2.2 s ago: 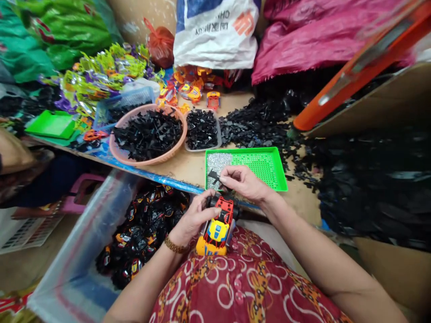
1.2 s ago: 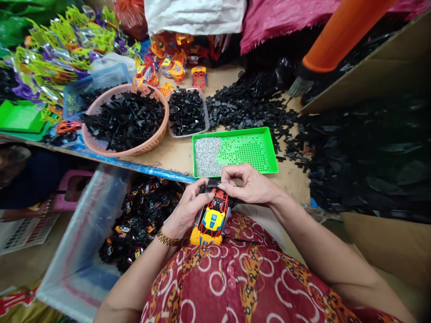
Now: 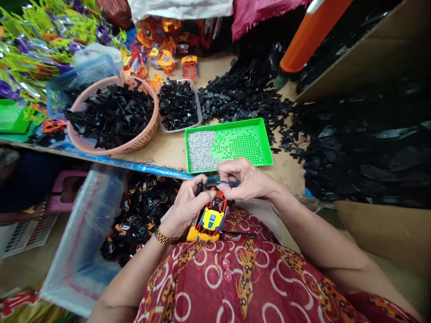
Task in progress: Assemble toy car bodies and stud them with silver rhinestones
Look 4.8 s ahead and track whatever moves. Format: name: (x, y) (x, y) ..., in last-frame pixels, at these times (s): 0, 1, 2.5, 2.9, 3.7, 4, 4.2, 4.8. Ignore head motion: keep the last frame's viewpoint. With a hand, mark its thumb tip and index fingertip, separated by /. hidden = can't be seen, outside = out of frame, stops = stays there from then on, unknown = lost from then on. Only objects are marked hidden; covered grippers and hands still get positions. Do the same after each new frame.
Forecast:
left hand: (217, 192)/(212, 190) (212, 194)/(203, 193) (212, 197)/(205, 200) (214, 197)/(208, 199) (212, 194)/(204, 199) (215, 195)/(206, 197) (216, 193)/(203, 197) (215, 199)/(199, 199)
right hand: (221, 188)/(233, 187) (218, 198)/(218, 193) (223, 204)/(225, 196) (220, 196)/(222, 193) (217, 195)/(216, 190) (221, 199)/(220, 194) (217, 198)/(220, 194) (215, 202)/(220, 194)

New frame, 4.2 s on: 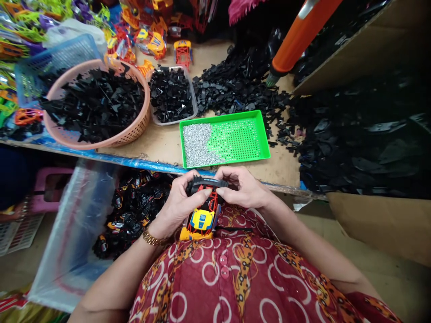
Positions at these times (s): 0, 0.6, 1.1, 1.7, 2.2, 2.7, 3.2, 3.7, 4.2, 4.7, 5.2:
yellow and red toy car: (201, 214) (202, 216) (201, 217) (202, 217) (203, 215) (201, 216) (201, 217) (200, 216) (195, 209) (195, 209) (192, 203)
black plastic car spoiler: (207, 181) (209, 184) (209, 184) (210, 185) (215, 182) (213, 184) (214, 185) (211, 184) (203, 172) (198, 176) (194, 171)
orange electric screwdriver: (302, 31) (302, 31) (302, 31) (302, 31) (302, 31) (302, 31) (302, 31) (302, 31) (302, 31) hidden outside
left hand: (214, 188)/(200, 192) (213, 194)/(197, 194) (211, 193)/(197, 193) (212, 193)/(198, 194) (213, 189)/(208, 190) (217, 196)/(211, 191) (214, 193)/(212, 192) (214, 194)/(208, 194) (208, 181)/(197, 184) (203, 181)/(194, 182) (200, 176)/(191, 179)
right hand: (215, 193)/(218, 189) (213, 198)/(217, 189) (216, 195)/(218, 189) (215, 196)/(216, 190) (216, 186)/(233, 188) (214, 190)/(231, 191) (219, 192)/(221, 189) (217, 195)/(222, 190) (225, 182)/(224, 175) outside outside

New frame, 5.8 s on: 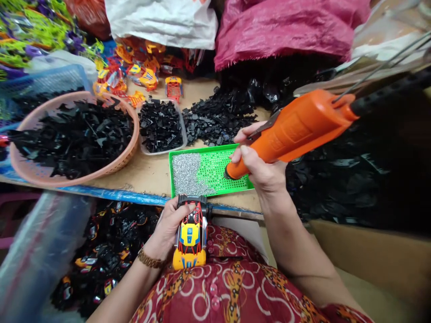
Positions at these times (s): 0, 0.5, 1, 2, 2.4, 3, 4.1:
yellow and red toy car: (191, 234) (189, 234) (189, 234) (195, 242) (197, 246) stops
black plastic car spoiler: (193, 200) (192, 199) (192, 199) (198, 206) (199, 208) stops
orange electric screwdriver: (293, 133) (277, 134) (273, 136) hidden hidden hidden hidden
left hand: (198, 205)/(192, 208) (198, 206)/(191, 209) (198, 205)/(191, 209) (203, 213)/(199, 213) (206, 216)/(200, 215) (210, 219)/(202, 212) (206, 217)/(201, 219)
right hand: (239, 147)/(246, 136) (232, 147)/(240, 137) (227, 148)/(237, 137) (255, 195)/(272, 169) (231, 226)/(243, 181) (230, 228)/(242, 180) (238, 234)/(251, 202)

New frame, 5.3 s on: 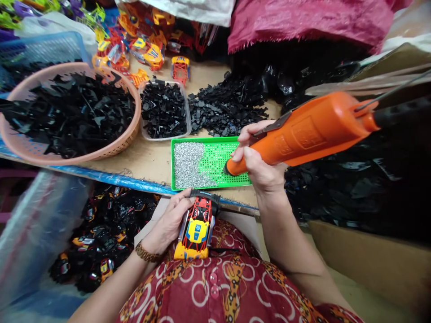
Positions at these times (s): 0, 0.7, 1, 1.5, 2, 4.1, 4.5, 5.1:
yellow and red toy car: (197, 229) (198, 229) (198, 231) (202, 232) (201, 234) (206, 209) (203, 204) (196, 208)
orange electric screwdriver: (303, 133) (294, 137) (311, 133) (361, 186) (354, 202) (369, 108) (367, 96) (313, 35)
left hand: (197, 198)/(193, 194) (197, 200)/(193, 197) (199, 201)/(192, 203) (202, 204)/(197, 202) (203, 205)/(198, 207) (207, 224)/(202, 189) (203, 219)/(195, 184) (188, 223)/(171, 183)

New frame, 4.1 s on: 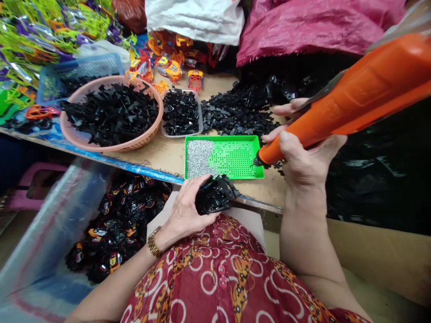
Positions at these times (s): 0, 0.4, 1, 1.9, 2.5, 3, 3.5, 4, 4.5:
yellow and red toy car: (214, 195) (212, 189) (206, 192) (188, 194) (190, 194) (211, 197) (185, 194) (136, 259) hidden
orange electric screwdriver: (347, 100) (348, 91) (313, 82) stops
left hand: (215, 209)/(212, 176) (211, 204)/(206, 170) (198, 206)/(187, 167) (184, 212)/(168, 180) (185, 213)/(169, 180) (221, 217)/(212, 178) (187, 209)/(181, 181) (137, 244)/(136, 244) unknown
right hand: (277, 129)/(294, 107) (262, 146)/(264, 123) (226, 180)/(224, 170) (219, 183)/(213, 174) (220, 183)/(214, 175) (195, 212)/(186, 205) (186, 211)/(183, 208) (180, 211)/(182, 210) (178, 212)/(182, 211)

